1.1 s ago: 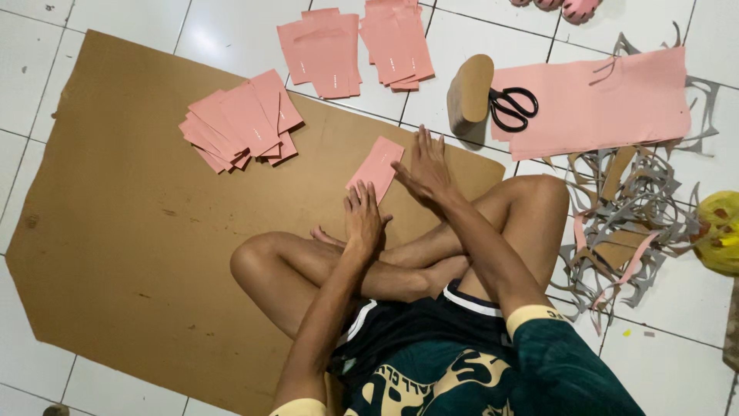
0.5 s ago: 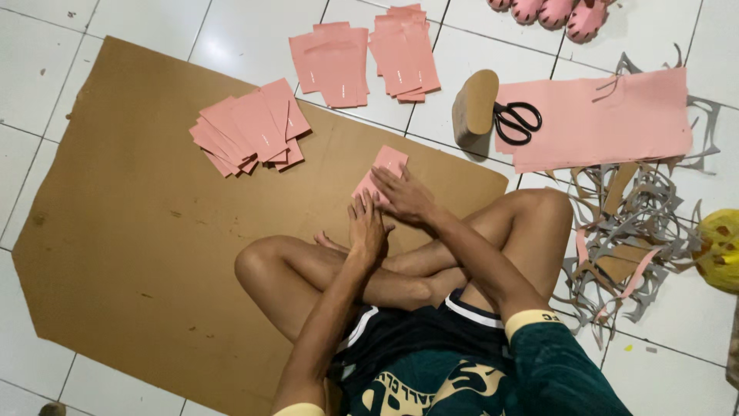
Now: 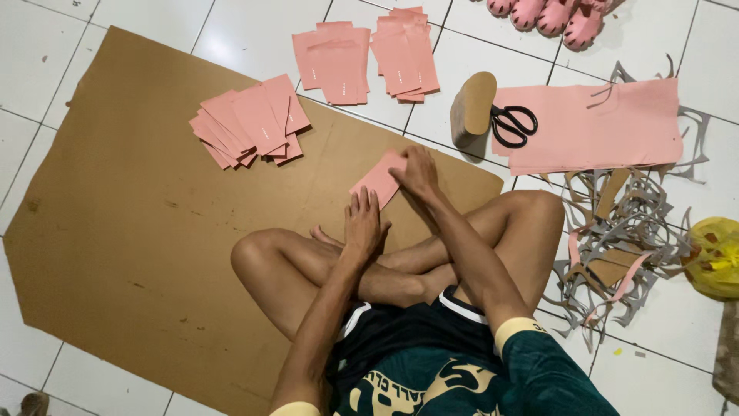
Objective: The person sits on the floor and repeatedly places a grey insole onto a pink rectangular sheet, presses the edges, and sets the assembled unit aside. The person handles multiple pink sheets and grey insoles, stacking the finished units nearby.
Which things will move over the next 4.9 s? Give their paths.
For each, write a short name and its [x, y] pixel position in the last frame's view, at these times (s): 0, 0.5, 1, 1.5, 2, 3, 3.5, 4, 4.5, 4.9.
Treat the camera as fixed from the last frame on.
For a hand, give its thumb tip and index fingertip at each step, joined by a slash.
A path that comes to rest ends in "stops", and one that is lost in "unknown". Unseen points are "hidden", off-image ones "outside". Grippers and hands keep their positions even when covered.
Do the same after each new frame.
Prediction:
pink rectangular sheet: [380, 179] [387, 153] [383, 147] [405, 176] [401, 175] [411, 220] [410, 225] [403, 212] [413, 200] [391, 209]
grey insole: hidden hidden hidden hidden [410, 139] [417, 159] [419, 168] [402, 158] [408, 170] [380, 153]
left hand: [389, 222]/[369, 191] [384, 180]/[382, 183] [386, 182]/[387, 171] [396, 199]/[391, 190] [394, 191]/[392, 181] [388, 206]/[393, 202] [400, 212]/[389, 200] [388, 200]/[371, 184] [388, 206]/[377, 187] [378, 201]/[363, 199]
right hand: [392, 170]/[403, 156] [416, 186]/[410, 178] [412, 185]/[408, 176] [434, 145]/[439, 137] [415, 198]/[417, 193] [424, 184]/[428, 153] [418, 189]/[425, 163] [406, 240]/[431, 186] [433, 172]/[438, 161] [415, 223]/[421, 179]

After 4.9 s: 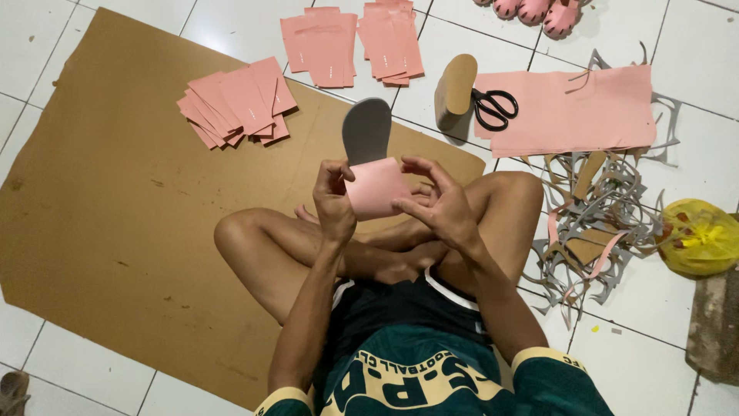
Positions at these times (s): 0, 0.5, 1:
pink rectangular sheet: [376, 188] [395, 190] [402, 185]
grey insole: [366, 134] [383, 143] [390, 148]
left hand: [364, 183]/[349, 180] [362, 184]/[364, 186] [367, 184]/[368, 186]
right hand: [398, 200]/[406, 158] [412, 174]/[405, 176] [404, 176]/[411, 163]

